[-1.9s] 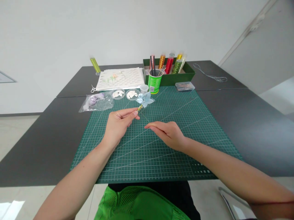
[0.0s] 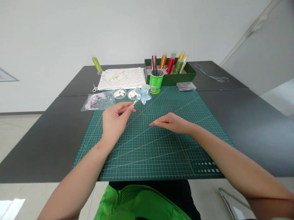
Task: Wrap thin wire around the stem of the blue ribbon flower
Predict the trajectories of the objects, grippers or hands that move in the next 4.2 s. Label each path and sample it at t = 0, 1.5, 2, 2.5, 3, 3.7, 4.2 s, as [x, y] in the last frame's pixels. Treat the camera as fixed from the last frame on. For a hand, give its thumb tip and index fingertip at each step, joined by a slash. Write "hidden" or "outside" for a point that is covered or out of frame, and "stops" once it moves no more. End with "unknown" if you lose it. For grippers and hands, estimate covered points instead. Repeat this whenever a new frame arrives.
blue ribbon flower with stem: [142, 95] [173, 138] [162, 112] [150, 102] [154, 106] stops
left hand: [133, 106]/[134, 105] [154, 135]/[155, 139] [145, 118]/[148, 115] [142, 112]/[143, 110] [146, 115]/[148, 113] [144, 113]/[145, 112] [142, 114]/[145, 111]
right hand: [154, 125]/[150, 129] [158, 113]/[150, 116] [156, 121]/[151, 126] [165, 101]/[165, 108] [154, 118]/[144, 116] [153, 120]/[147, 122] [149, 124]/[143, 117]

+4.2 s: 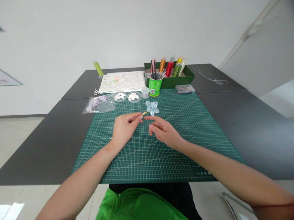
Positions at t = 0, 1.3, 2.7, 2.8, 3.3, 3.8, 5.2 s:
blue ribbon flower with stem: [152, 109] [166, 143] [145, 103] [147, 107] [161, 138] [166, 146] [165, 141]
left hand: [142, 116]/[144, 114] [150, 142]/[151, 145] [139, 113]/[136, 116] [140, 115]/[137, 118] [147, 137]/[147, 139] [150, 144]/[150, 147] [151, 144]/[151, 147]
right hand: [148, 126]/[143, 120] [157, 121]/[157, 123] [157, 125]/[153, 125] [158, 126]/[153, 126] [161, 128]/[156, 128] [156, 126]/[155, 127] [157, 124]/[155, 124]

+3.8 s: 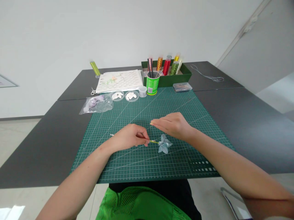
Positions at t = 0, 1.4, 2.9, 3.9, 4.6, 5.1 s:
blue ribbon flower with stem: [164, 144] [163, 139] [143, 102] [167, 138] [164, 120] [145, 102]
thin green wire: hidden [152, 132] [145, 121] [153, 126] [149, 123] [147, 121]
left hand: [148, 143]/[148, 145] [149, 143]/[149, 146] [139, 114]/[136, 116] [149, 135]/[149, 138] [147, 124]/[147, 125] [138, 113]/[139, 111]
right hand: [154, 125]/[153, 125] [154, 122]/[153, 122] [153, 128]/[149, 128] [154, 118]/[151, 120] [151, 120]/[155, 124] [151, 126]/[150, 130]

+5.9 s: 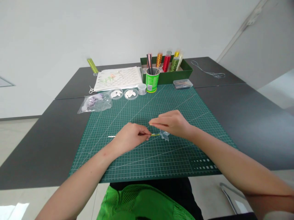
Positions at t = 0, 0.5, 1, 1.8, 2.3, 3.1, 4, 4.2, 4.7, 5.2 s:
blue ribbon flower with stem: [164, 135] [166, 134] [168, 132] [139, 96] [101, 78] [97, 79] [142, 98] [143, 98] [156, 114] [170, 137]
thin green wire: [151, 128] [152, 127] [152, 124] [146, 113] [161, 105] hidden [141, 118] [140, 115] [147, 123] [154, 124]
left hand: [147, 136]/[151, 139] [150, 137]/[152, 141] [150, 134]/[151, 137] [130, 108]/[132, 105] [103, 94]/[104, 91] [99, 94]/[101, 92] [135, 111]/[138, 107] [135, 110]/[138, 107] [143, 121]/[143, 123] [151, 134]/[151, 137]
right hand: [152, 124]/[150, 126] [151, 121]/[151, 122] [151, 120]/[152, 123] [151, 120]/[147, 123] [163, 103]/[163, 109] outside [135, 116]/[130, 107] [141, 118]/[138, 114] [154, 125]/[148, 127] [157, 120]/[156, 121]

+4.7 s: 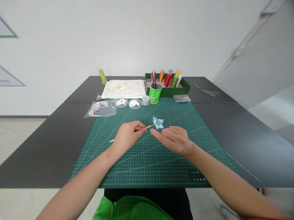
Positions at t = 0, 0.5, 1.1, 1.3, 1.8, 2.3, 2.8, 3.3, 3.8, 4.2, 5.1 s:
blue ribbon flower with stem: [158, 123] [170, 146] [176, 149] [169, 133] [156, 122] [170, 149] [174, 156] [166, 127] [154, 114] [162, 132] [171, 156]
thin green wire: [151, 131] [156, 132] [157, 134] [155, 132] [153, 138] [160, 136] [158, 137] [158, 131] [154, 137] [158, 137] [159, 135]
left hand: [146, 129]/[146, 131] [153, 142]/[152, 145] [156, 144]/[157, 146] [151, 135]/[152, 136] [144, 128]/[145, 130] [153, 150]/[155, 153] [155, 158]/[158, 163] [151, 133]/[151, 135] [142, 123]/[143, 123] [149, 135]/[149, 137] [155, 149]/[154, 150]
right hand: [156, 133]/[151, 135] [159, 129]/[158, 130] [156, 130]/[155, 133] [156, 133]/[154, 137] [162, 143]/[155, 142] [164, 134]/[161, 134] [159, 131]/[156, 133] [158, 130]/[159, 137] [161, 141]/[156, 139] [165, 141]/[159, 137] [163, 133]/[159, 132]

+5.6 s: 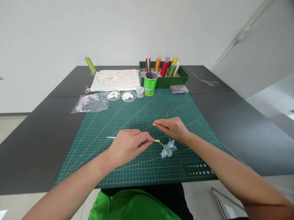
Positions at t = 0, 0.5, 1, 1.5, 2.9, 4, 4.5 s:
blue ribbon flower with stem: [168, 149] [165, 130] [156, 121] [161, 146] [162, 125] [164, 146] [167, 150]
thin green wire: [153, 128] [150, 130] [147, 135] [153, 133] [149, 128] [152, 135] [151, 135]
left hand: [150, 141]/[150, 142] [146, 130]/[147, 127] [139, 123]/[141, 124] [146, 139]/[147, 140] [143, 126]/[144, 127] [147, 147]/[149, 151] [149, 153]/[150, 158]
right hand: [155, 124]/[153, 125] [151, 131]/[150, 133] [153, 139]/[149, 138] [158, 134]/[155, 132] [152, 129]/[152, 132] [155, 135]/[153, 134] [152, 130]/[151, 131]

